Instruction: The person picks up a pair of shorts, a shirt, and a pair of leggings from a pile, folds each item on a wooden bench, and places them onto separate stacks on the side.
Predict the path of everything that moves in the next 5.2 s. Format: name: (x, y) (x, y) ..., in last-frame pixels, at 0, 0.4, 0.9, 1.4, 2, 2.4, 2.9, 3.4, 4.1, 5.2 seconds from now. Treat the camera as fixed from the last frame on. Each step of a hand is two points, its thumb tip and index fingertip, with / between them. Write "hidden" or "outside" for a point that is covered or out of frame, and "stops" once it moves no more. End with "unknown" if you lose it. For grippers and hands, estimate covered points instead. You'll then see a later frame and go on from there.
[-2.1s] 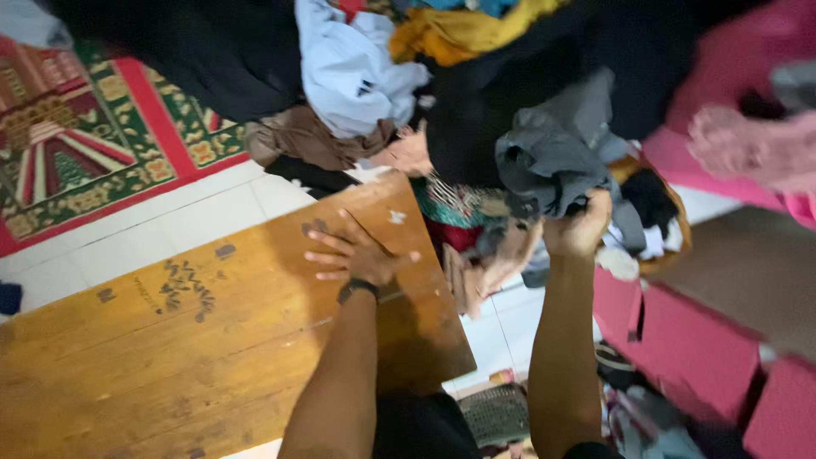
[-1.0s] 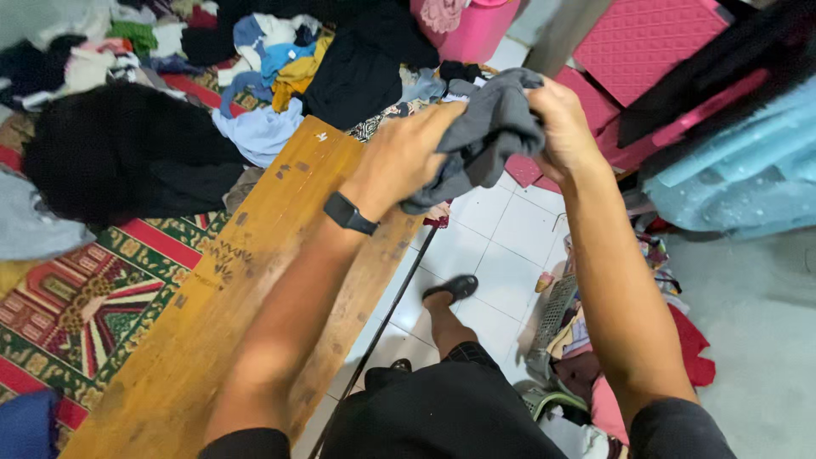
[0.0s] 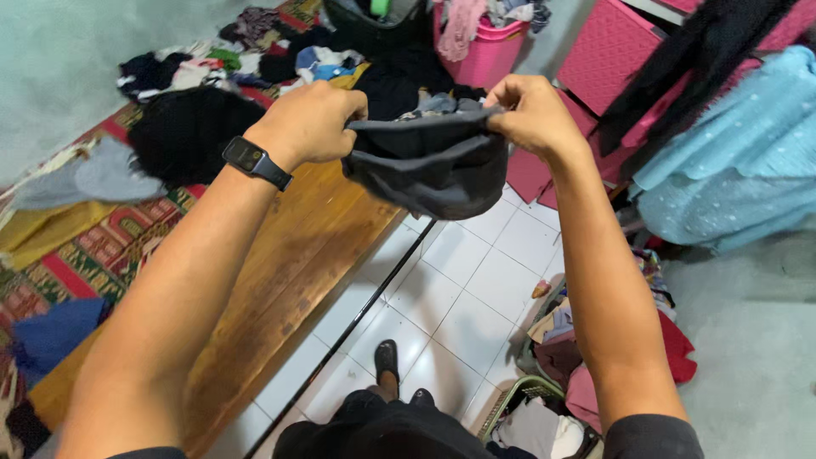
dark gray shorts: (427, 163) (345, 190) (265, 251) (198, 273) (163, 252) (107, 250) (104, 245) (137, 248) (143, 245) (187, 215)
left hand: (345, 133)/(358, 120) (273, 157)/(274, 139) (162, 262)/(189, 255) (108, 294)/(74, 288) (36, 219)/outside outside outside outside (37, 129)/(24, 68) (118, 158)/(92, 126)
right hand: (491, 119)/(488, 107) (403, 149)/(395, 126) (339, 171)/(328, 169) (287, 224)/(289, 228) (255, 165)/(263, 170) (224, 205)/(211, 180) (253, 199)/(255, 185) (251, 151)/(220, 122) (75, 95)/(62, 64) (208, 158)/(188, 109)

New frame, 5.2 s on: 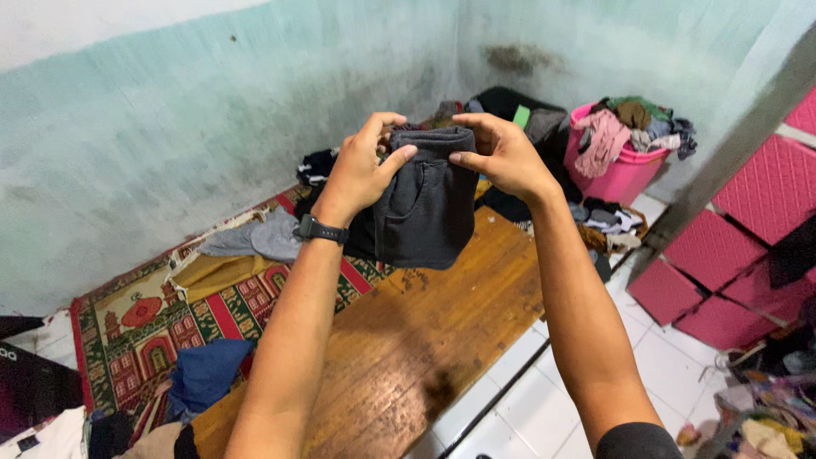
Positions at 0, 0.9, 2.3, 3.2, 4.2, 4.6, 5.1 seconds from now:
dark gray shorts: (427, 198) (465, 339) (460, 354) (474, 349) outside outside outside
left hand: (409, 145)/(398, 123) (456, 375)/(463, 356) (446, 363)/(433, 352) (450, 334)/(431, 338) outside outside outside
right hand: (454, 157)/(450, 121) (509, 363)/(496, 354) (511, 377)/(490, 357) (485, 332)/(494, 323) (319, 441)/(312, 419) outside outside

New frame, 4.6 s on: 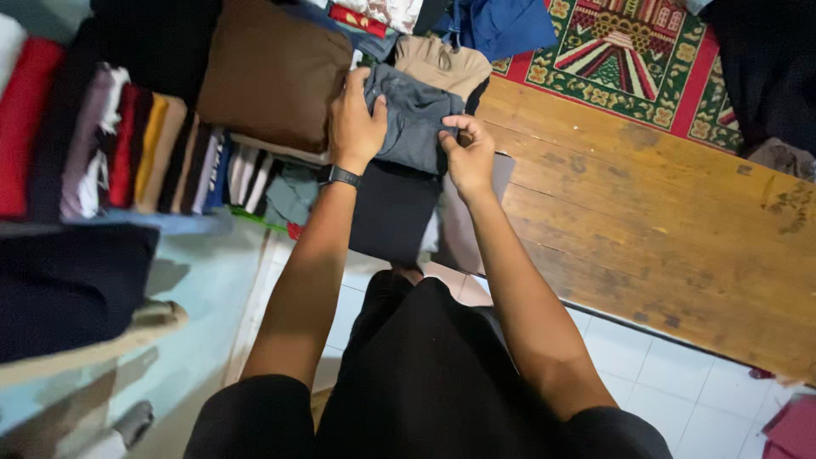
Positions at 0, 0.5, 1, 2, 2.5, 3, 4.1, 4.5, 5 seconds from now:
dark gray shorts: (413, 119) (397, 99) (401, 101) (401, 101) (401, 101) hidden hidden hidden hidden
left hand: (381, 97)/(367, 68) (388, 105)/(384, 66) (385, 106)/(377, 56) (600, 264)/(616, 237) (680, 352)/(689, 331) (759, 313)/(775, 298) outside outside outside
right hand: (441, 136)/(445, 125) (410, 120)/(409, 80) (428, 120)/(433, 87) (684, 348)/(702, 342) outside outside outside outside outside

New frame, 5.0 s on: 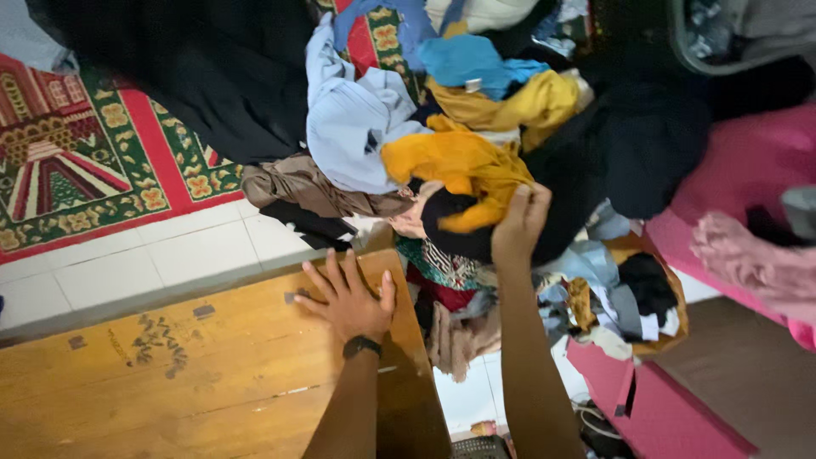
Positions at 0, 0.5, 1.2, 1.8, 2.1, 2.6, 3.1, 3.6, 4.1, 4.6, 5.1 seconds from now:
mustard yellow Garfield T-shirt: (462, 168) (555, 408) outside outside outside outside outside outside outside outside outside
left hand: (384, 274)/(347, 253) (393, 226)/(355, 194) outside outside outside outside outside outside outside outside outside
right hand: (524, 190)/(519, 188) (590, 410)/(609, 405) outside outside outside outside outside outside outside outside outside

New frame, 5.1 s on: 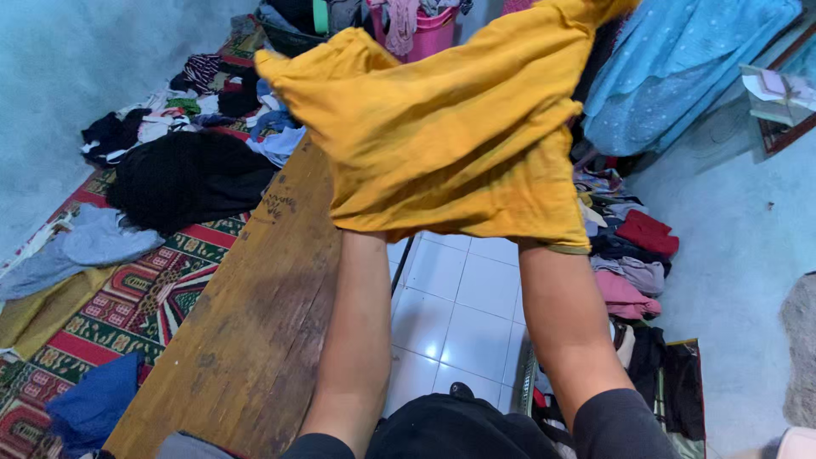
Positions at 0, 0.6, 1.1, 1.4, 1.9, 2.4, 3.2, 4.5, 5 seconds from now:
mustard yellow Garfield T-shirt: (453, 140) (446, 123) (434, 133) (405, 135) (456, 190) (447, 169) (343, 196) (348, 306) (346, 321)
left hand: (405, 136)/(388, 108) (394, 99)/(388, 74) (354, 100)/(355, 75) (329, 98)/(333, 74) (391, 238)/(396, 225) (271, 138)/(268, 128) (196, 179)/(182, 177) (431, 368)/(409, 358) (429, 310)/(425, 308)
right hand: (526, 83)/(503, 74) (556, 70)/(520, 59) (547, 73)/(495, 71) (553, 77)/(488, 77) (618, 73)/(521, 107) (624, 83)/(614, 86) (467, 125)/(475, 121) (405, 260)/(403, 248) (409, 289)/(414, 276)

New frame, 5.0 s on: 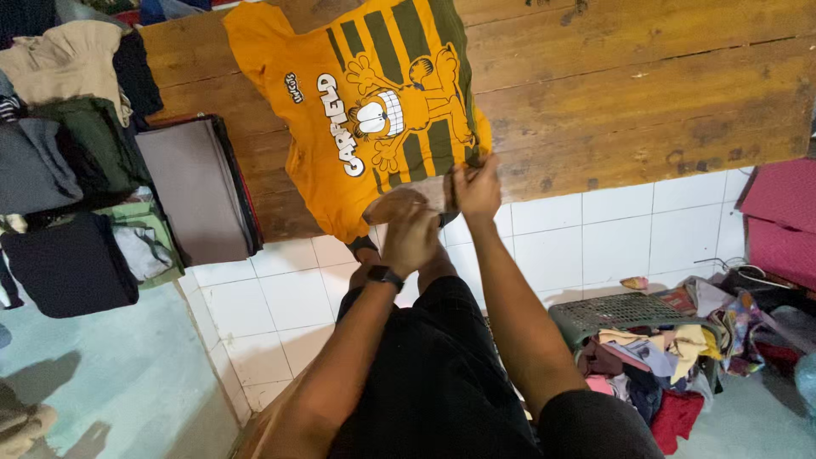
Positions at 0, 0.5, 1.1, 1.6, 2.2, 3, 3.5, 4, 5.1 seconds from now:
mustard yellow Garfield T-shirt: (370, 115) (364, 120) (336, 133) outside (389, 37) (363, 104) outside outside outside
left hand: (436, 223)/(437, 216) (437, 217)/(427, 195) (243, 127)/(244, 113) outside (279, 112)/(293, 96) (186, 58)/(195, 49) outside outside (409, 80)/(381, 57)
right hand: (457, 167)/(480, 163) (433, 223)/(432, 217) (443, 147)/(439, 131) outside (505, 139)/(500, 123) (551, 128)/(556, 109) outside outside (498, 16)/outside

